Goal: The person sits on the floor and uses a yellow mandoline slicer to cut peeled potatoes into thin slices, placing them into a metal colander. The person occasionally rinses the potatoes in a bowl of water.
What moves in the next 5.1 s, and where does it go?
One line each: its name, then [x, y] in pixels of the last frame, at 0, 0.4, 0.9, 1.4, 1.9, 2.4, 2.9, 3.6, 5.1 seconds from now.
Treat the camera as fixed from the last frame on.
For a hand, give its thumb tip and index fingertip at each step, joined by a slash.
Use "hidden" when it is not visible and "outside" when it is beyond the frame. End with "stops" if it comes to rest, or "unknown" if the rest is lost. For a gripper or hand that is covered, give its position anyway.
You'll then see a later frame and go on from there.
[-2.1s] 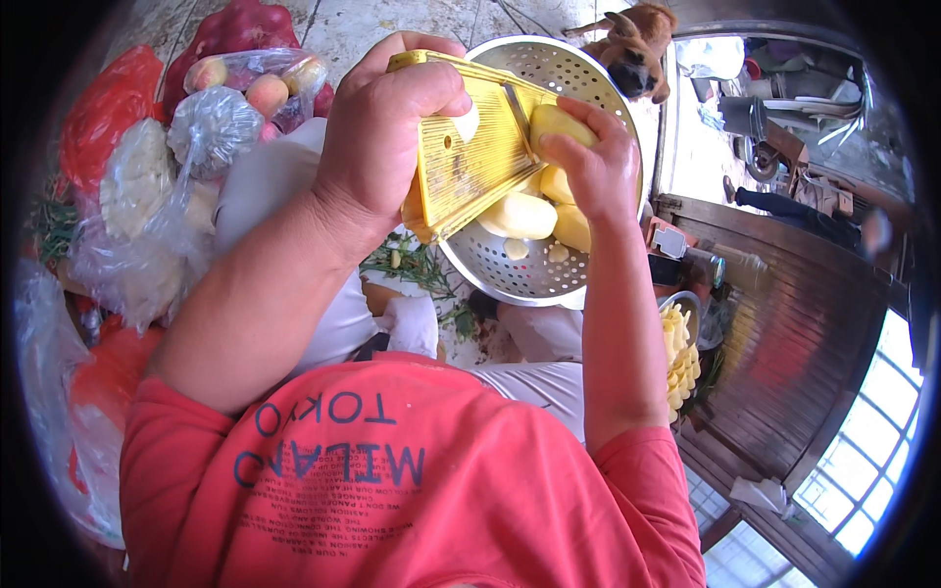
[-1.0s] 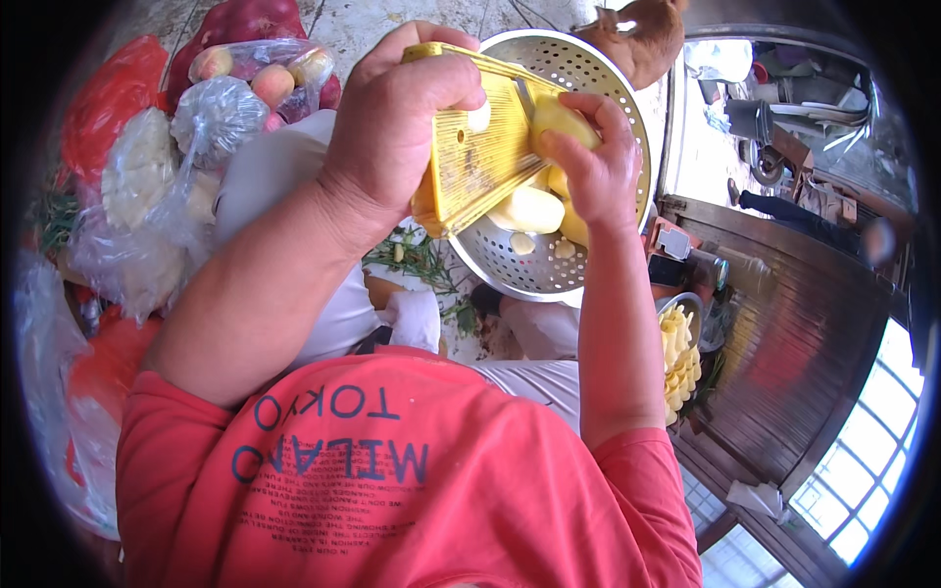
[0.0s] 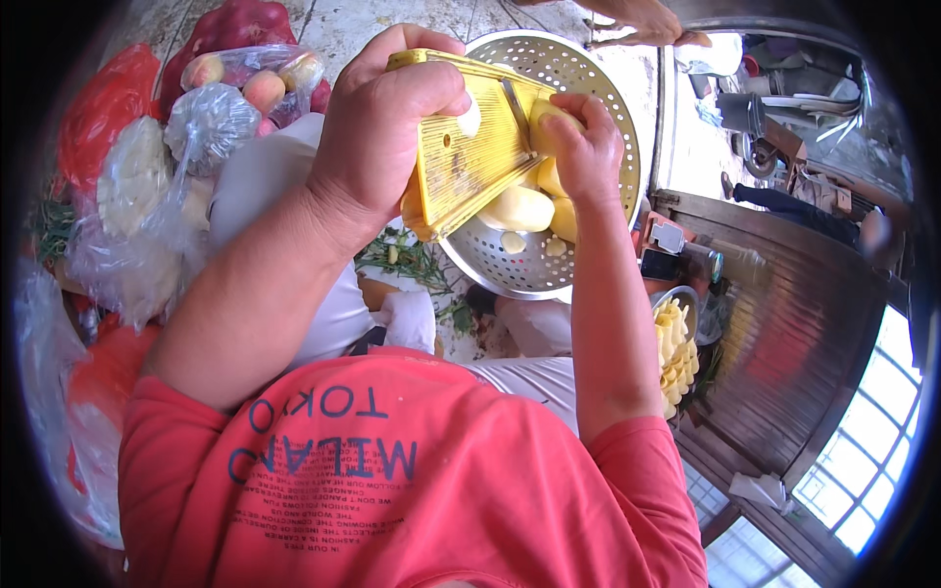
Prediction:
peeled potato: [547, 125] [549, 124] [541, 127] [520, 131] [515, 133] [507, 146] [505, 134] [542, 123] [473, 143]
left hand: [453, 85]/[462, 61] [457, 89]/[463, 63] [450, 91]/[464, 64] [452, 84]/[448, 58] [476, 68]/[451, 61] [479, 65]/[456, 57] [478, 71]/[454, 61] [479, 70]/[459, 58] [421, 70]/[423, 48]
right hand: [543, 119]/[555, 105] [546, 112]/[556, 101] [545, 119]/[551, 107] [512, 131]/[524, 106] [535, 124]/[533, 112] [519, 131]/[527, 117] [524, 121]/[525, 113] [552, 105]/[545, 106] [499, 149]/[505, 112]

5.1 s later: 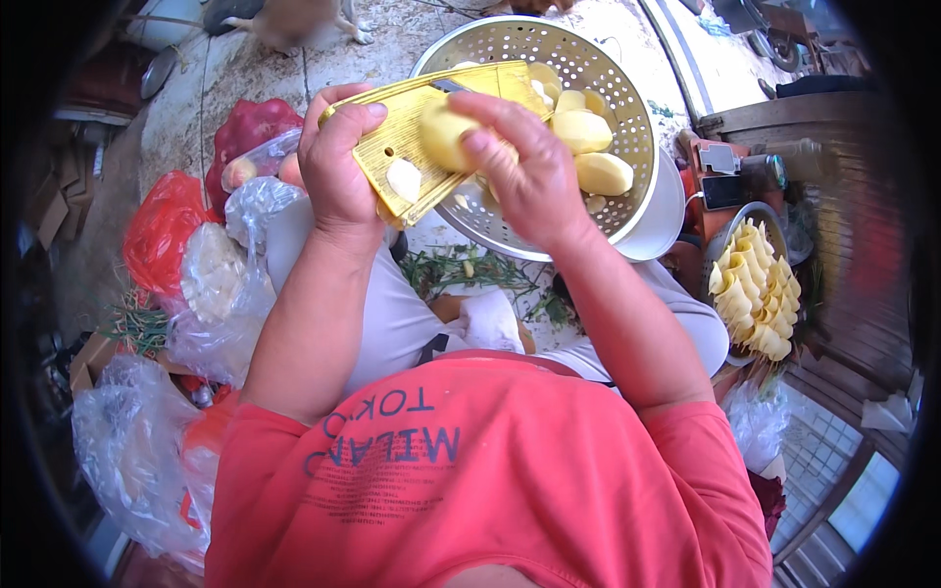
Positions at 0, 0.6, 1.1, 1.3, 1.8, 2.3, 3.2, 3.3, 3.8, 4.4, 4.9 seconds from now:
yellow mandoline slicer: [431, 137] [447, 132] [454, 126] [449, 126] [442, 125] [447, 125] [436, 126] [441, 125] [446, 121] [441, 123] [432, 132]
peeled potato: [451, 138] [481, 118] [511, 105] [510, 103] [479, 113] [509, 108] [443, 134] [499, 106] [515, 88] [517, 94] [480, 127]
right hand: [473, 133]/[467, 102] [496, 114]/[496, 91] [517, 100]/[517, 83] [511, 96]/[510, 84] [478, 118]/[489, 102] [513, 100]/[522, 94] [456, 126]/[470, 111] [493, 98]/[502, 93] [502, 81]/[510, 81] [507, 78]/[513, 83] [486, 85]/[490, 67]

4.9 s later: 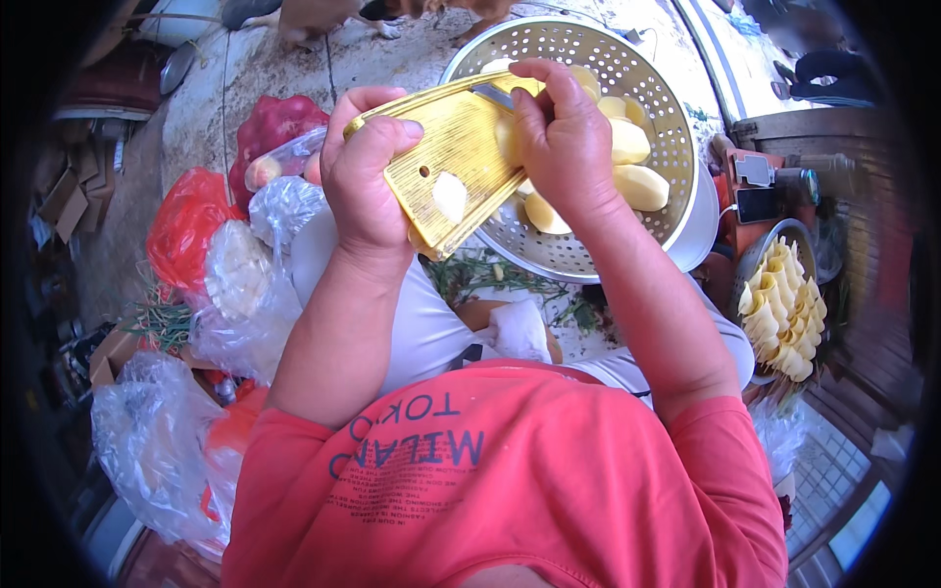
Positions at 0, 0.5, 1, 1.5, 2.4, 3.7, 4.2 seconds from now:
yellow mandoline slicer: [462, 150] [467, 145] [470, 142] [461, 151] [469, 152] [453, 135] [394, 121]
left hand: [394, 125]/[402, 96] [404, 127]/[407, 95] [410, 128]/[413, 97] [412, 128]/[411, 98] [419, 125]/[416, 96] [314, 103]/[341, 64] [190, 135]/[240, 76]
right hand: [518, 94]/[522, 73] [543, 73]/[540, 60] [545, 61]/[545, 52] [519, 73]/[515, 59] [537, 63]/[529, 54] [596, 197]/[599, 185] [532, 190]/[533, 153]

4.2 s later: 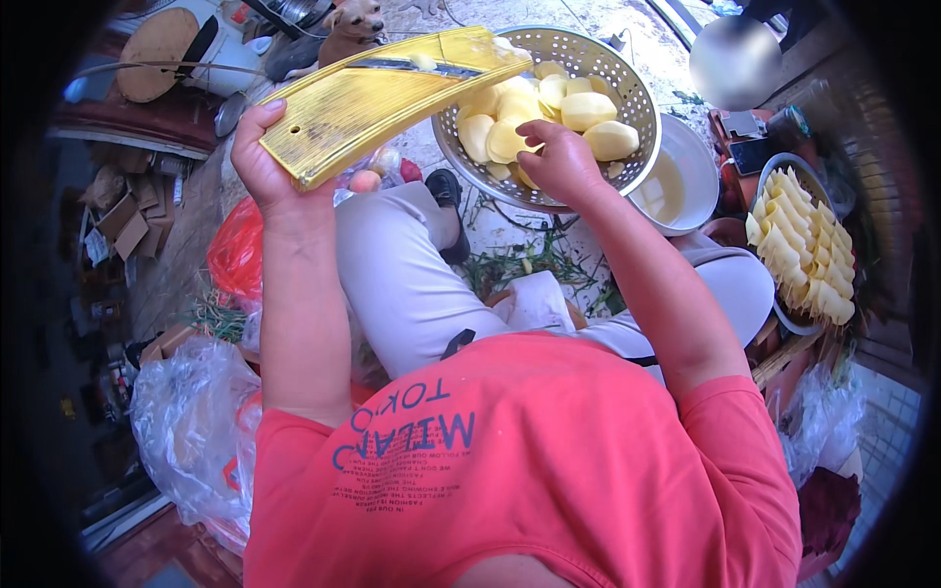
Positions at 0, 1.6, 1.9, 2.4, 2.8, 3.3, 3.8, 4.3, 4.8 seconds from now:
yellow mandoline slicer: [390, 96] [439, 162] [490, 173] [489, 176] [502, 195] [480, 208] [471, 193] [463, 194] [462, 196]
peeled oval potato: [610, 141] [617, 148] [620, 151] [634, 156] [620, 160] [578, 168] [579, 159] [569, 146] [566, 162]
left hand: [271, 100]/[299, 75] [303, 123]/[332, 102] [388, 166]/[393, 145] [389, 164]/[406, 145] [422, 189]/[431, 158] [432, 215]/[437, 196] [425, 191]/[427, 178] stops
right hand: [519, 159]/[517, 132] [624, 149]/[622, 125] [628, 151]/[626, 126] [646, 159]/[636, 127] [634, 156]/[614, 132] [589, 196]/[562, 133] [560, 179]/[576, 145] [556, 159]/[574, 136] [553, 178]/[570, 142]

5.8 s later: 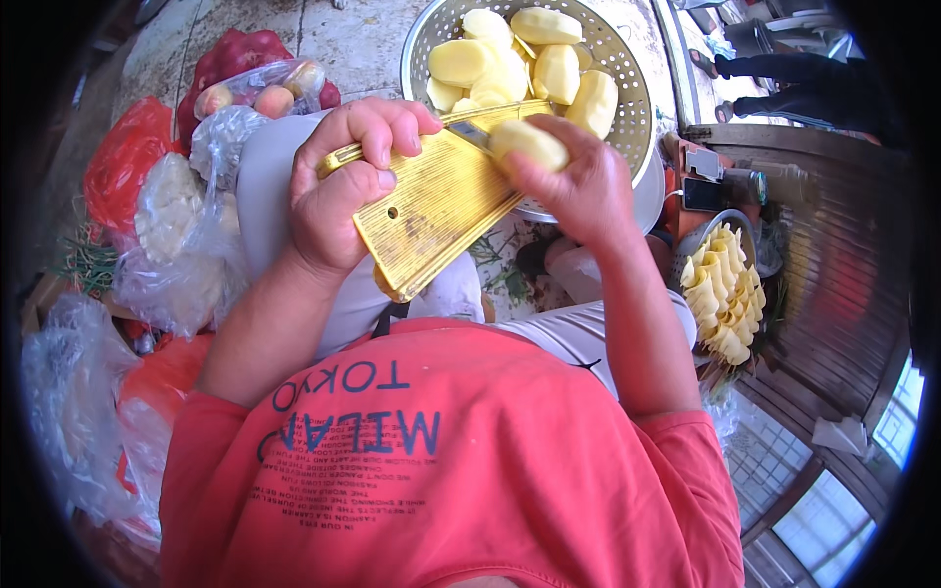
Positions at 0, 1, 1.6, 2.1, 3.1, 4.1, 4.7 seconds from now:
yellow mandoline slicer: [444, 188] [449, 184] [444, 187] [452, 184] [481, 188] [486, 179] [460, 199]
peeled oval potato: [528, 148] [541, 147] [534, 148] [547, 139] [549, 138] [537, 144] [478, 187]
left hand: [376, 179]/[378, 160] [385, 176]/[390, 159] [386, 174]/[388, 159] [383, 167]/[389, 153] [421, 168]/[420, 151] [437, 178]/[434, 166] [419, 187]/[417, 177]
right hand: [517, 157]/[544, 125] [519, 162]/[545, 136] [514, 157]/[547, 137] [525, 135]/[561, 148] [557, 106]/[565, 121] [542, 113]/[554, 129] [503, 138]/[517, 143]

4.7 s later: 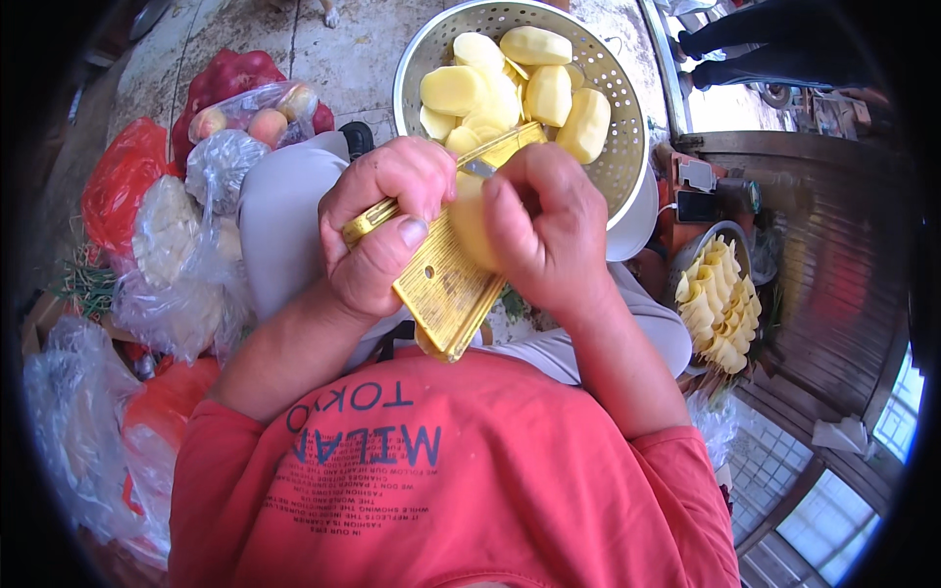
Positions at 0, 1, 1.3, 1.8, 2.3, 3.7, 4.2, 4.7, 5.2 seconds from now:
peeled oval potato: [476, 220] [520, 178] [472, 212] [468, 209] [467, 207] [464, 211] [495, 194] stops
left hand: [418, 232]/[416, 220] [420, 223]/[420, 212] [408, 230]/[412, 217] [405, 221]/[410, 199] [399, 217]/[404, 194] [403, 217]/[408, 200] [409, 217]/[411, 202] [406, 214]/[411, 197] [412, 213]/[417, 196]
right hand: [500, 172]/[515, 175] [536, 143]/[541, 153] [501, 159]/[508, 163] [495, 163]/[502, 164] [495, 161]/[493, 147] [494, 156]/[483, 146] [510, 145]/[499, 138] [511, 145]/[505, 130] [507, 150]/[504, 132]

